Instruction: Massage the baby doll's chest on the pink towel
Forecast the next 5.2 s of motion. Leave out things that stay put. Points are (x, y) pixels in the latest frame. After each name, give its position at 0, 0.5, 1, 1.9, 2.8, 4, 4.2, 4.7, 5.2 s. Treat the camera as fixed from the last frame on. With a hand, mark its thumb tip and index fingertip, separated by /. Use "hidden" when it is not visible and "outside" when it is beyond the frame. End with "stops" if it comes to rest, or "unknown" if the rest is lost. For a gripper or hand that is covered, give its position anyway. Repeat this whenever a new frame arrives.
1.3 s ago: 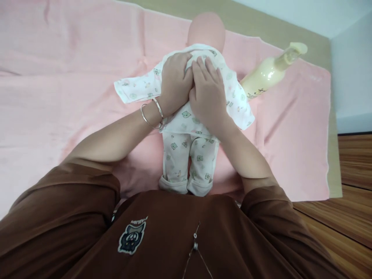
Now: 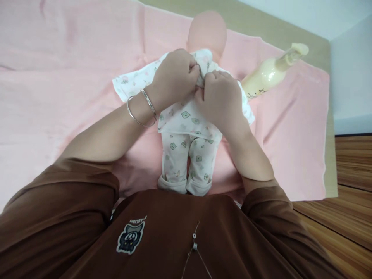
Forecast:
left hand: (197, 71)/(194, 83) (197, 72)/(198, 69) (202, 73)/(201, 78) (198, 68)/(200, 63) (199, 68)/(199, 68) (200, 71)/(196, 69) (206, 81)/(207, 81) (197, 67)/(197, 69) (203, 82)/(207, 74)
right hand: (204, 86)/(204, 87) (205, 78)/(204, 81) (207, 74)/(210, 76) (206, 68)/(213, 73) (204, 77)/(208, 81) (208, 76)/(210, 81) (209, 70)/(210, 72) (201, 83)/(203, 77) (209, 70)/(209, 69)

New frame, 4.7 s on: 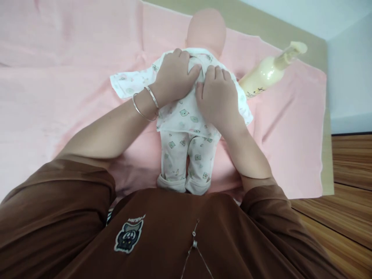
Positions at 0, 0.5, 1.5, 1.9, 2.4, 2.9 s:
left hand: (196, 64)/(195, 67) (202, 80)/(206, 71) (198, 72)/(197, 63) (197, 71)/(197, 63) (193, 67)/(196, 62) (195, 67)/(199, 62)
right hand: (200, 81)/(202, 75) (208, 67)/(208, 67) (203, 67)/(210, 69) (204, 69)/(209, 67) (203, 81)/(203, 52) (198, 89)/(196, 60)

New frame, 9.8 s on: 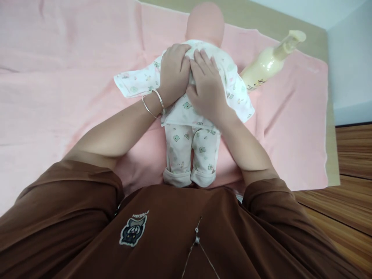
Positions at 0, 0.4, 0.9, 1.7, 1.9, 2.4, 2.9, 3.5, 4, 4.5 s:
left hand: (185, 57)/(196, 50) (188, 58)/(197, 51) (195, 68)/(200, 58) (198, 69)/(196, 68) (200, 77)/(200, 73) (196, 64)/(196, 66) (198, 70)/(201, 71) (196, 66)/(198, 66) (200, 71)/(200, 79) (198, 67)/(196, 63)
right hand: (192, 85)/(188, 59) (195, 80)/(204, 57) (206, 64)/(210, 50) (211, 60)/(210, 75) (212, 64)/(210, 71) (206, 72)/(205, 74) (209, 64)/(208, 64) (206, 72)/(207, 78) (209, 69)/(207, 74) (207, 66)/(206, 66)

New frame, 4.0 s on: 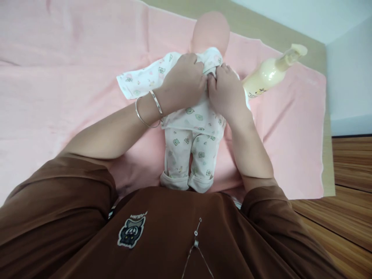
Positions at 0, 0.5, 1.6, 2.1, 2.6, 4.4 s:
left hand: (203, 77)/(203, 84) (201, 73)/(200, 69) (202, 81)/(205, 76) (201, 68)/(203, 70) (201, 72)/(205, 74) (196, 56)/(196, 60)
right hand: (212, 75)/(210, 80) (210, 72)/(209, 72) (211, 72)/(213, 59) (206, 83)/(206, 68) (209, 75)/(212, 63) (203, 77)/(209, 46)

